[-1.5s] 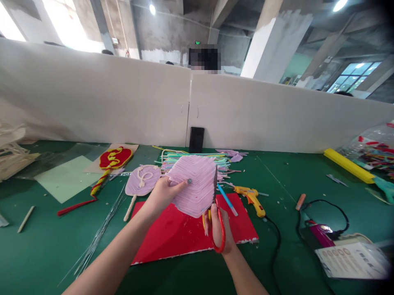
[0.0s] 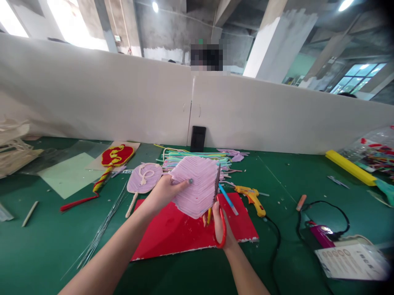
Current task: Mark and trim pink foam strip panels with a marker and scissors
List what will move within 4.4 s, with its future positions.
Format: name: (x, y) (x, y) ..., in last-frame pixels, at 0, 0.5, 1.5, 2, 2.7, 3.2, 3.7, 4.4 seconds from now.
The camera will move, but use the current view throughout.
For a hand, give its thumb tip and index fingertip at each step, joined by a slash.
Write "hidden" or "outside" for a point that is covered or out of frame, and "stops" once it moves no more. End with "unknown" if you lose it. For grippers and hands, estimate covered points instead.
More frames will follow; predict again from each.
left hand: (193, 181)/(190, 186) (192, 180)/(188, 187) (191, 179)/(187, 186) (189, 180)/(187, 182) (190, 182)/(186, 188) (191, 182)/(187, 189) (192, 183)/(188, 187) (187, 176)/(184, 178)

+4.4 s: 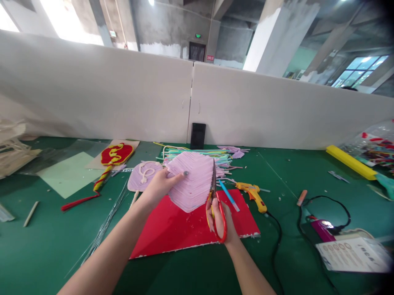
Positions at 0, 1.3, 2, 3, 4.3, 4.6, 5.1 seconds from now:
pink ribbed strip panel: (190, 180) (189, 185) (190, 186) (188, 186) (182, 188) stops
left hand: (188, 174)/(185, 176) (186, 176)/(183, 179) (187, 176)/(184, 179) (186, 177)/(182, 180) (182, 179)/(175, 182) stops

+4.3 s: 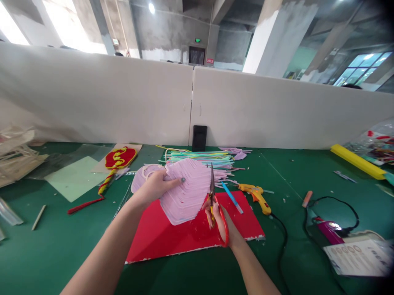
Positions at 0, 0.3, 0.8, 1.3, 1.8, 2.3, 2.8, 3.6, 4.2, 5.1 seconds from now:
pink ribbed strip panel: (185, 190) (186, 191) (186, 190) (186, 190) (182, 190) (182, 193) (181, 192) (179, 190) stops
right hand: (213, 201)/(205, 210) (214, 202)/(205, 213) (214, 201)/(206, 213) (212, 200)/(209, 216) (210, 202)/(213, 217) (213, 202)/(206, 216) (211, 202)/(208, 218) (212, 203)/(206, 216) (209, 204)/(208, 219) (205, 205)/(215, 219)

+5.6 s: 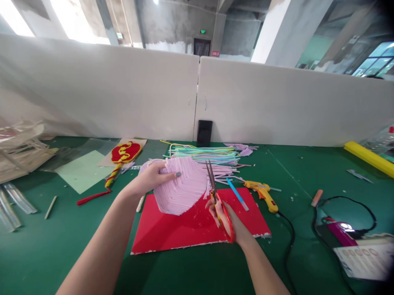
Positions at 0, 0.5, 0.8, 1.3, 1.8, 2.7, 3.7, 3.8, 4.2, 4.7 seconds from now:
pink ribbed strip panel: (180, 185) (180, 188) (179, 189) (179, 188) (180, 188) (179, 188) (183, 187) (187, 185) (199, 200) (202, 198)
red and yellow handled scissors: (217, 201) (217, 203) (217, 204) (217, 205) (216, 204) (216, 204) (222, 197) (227, 194) (231, 191) (234, 191)
left hand: (180, 174)/(179, 173) (180, 176)/(181, 173) (180, 176)/(181, 173) (180, 177)/(180, 174) (181, 177)/(180, 177) (180, 177)/(179, 178) (183, 175)/(183, 174) (186, 174)/(185, 174) (194, 190)/(196, 191) (188, 206)/(193, 200)
right hand: (214, 200)/(208, 210) (216, 201)/(206, 208) (215, 203)/(210, 211) (214, 202)/(210, 214) (213, 202)/(212, 215) (209, 202)/(216, 216) (213, 195)/(216, 207) (214, 194)/(216, 201) (217, 193)/(222, 196) (219, 191)/(224, 194)

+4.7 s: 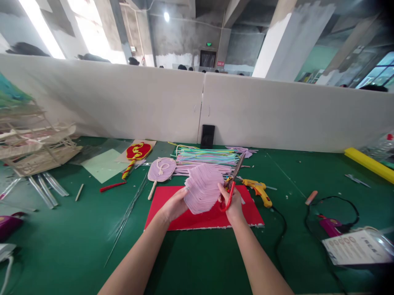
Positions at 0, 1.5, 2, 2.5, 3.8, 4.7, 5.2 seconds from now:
pink ribbed strip panel: (203, 188) (203, 161) (207, 169) (203, 170) (225, 180) (209, 165) (198, 156)
red and yellow handled scissors: (231, 184) (227, 189) (239, 187) (236, 186) (244, 194) (237, 189) (215, 194)
left hand: (191, 191)/(196, 189) (203, 167)/(206, 159) (197, 165)/(200, 164) (195, 165)/(197, 162) (209, 176)/(210, 182) (208, 167)/(211, 165) (197, 158)/(200, 153)
right hand: (218, 183)/(223, 187) (211, 185)/(213, 184) (220, 184)/(224, 181) (216, 185)/(218, 180) (226, 184)/(232, 187) (231, 181)/(224, 185) (212, 187)/(205, 194)

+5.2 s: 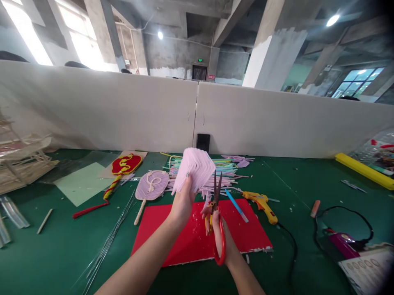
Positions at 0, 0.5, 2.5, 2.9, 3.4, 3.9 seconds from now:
pink ribbed strip panel: (195, 170) (196, 174) (199, 180) (198, 180) (201, 180) (201, 182)
red and yellow handled scissors: (216, 216) (219, 216) hidden (219, 213) (222, 212) (224, 212)
left hand: (194, 172)/(196, 167) (199, 180)/(199, 169) (203, 185)/(202, 178) (201, 185)/(201, 178) (204, 187)/(202, 178) (210, 189)/(207, 182)
right hand: (213, 208)/(203, 215) (215, 206)/(209, 220) unknown

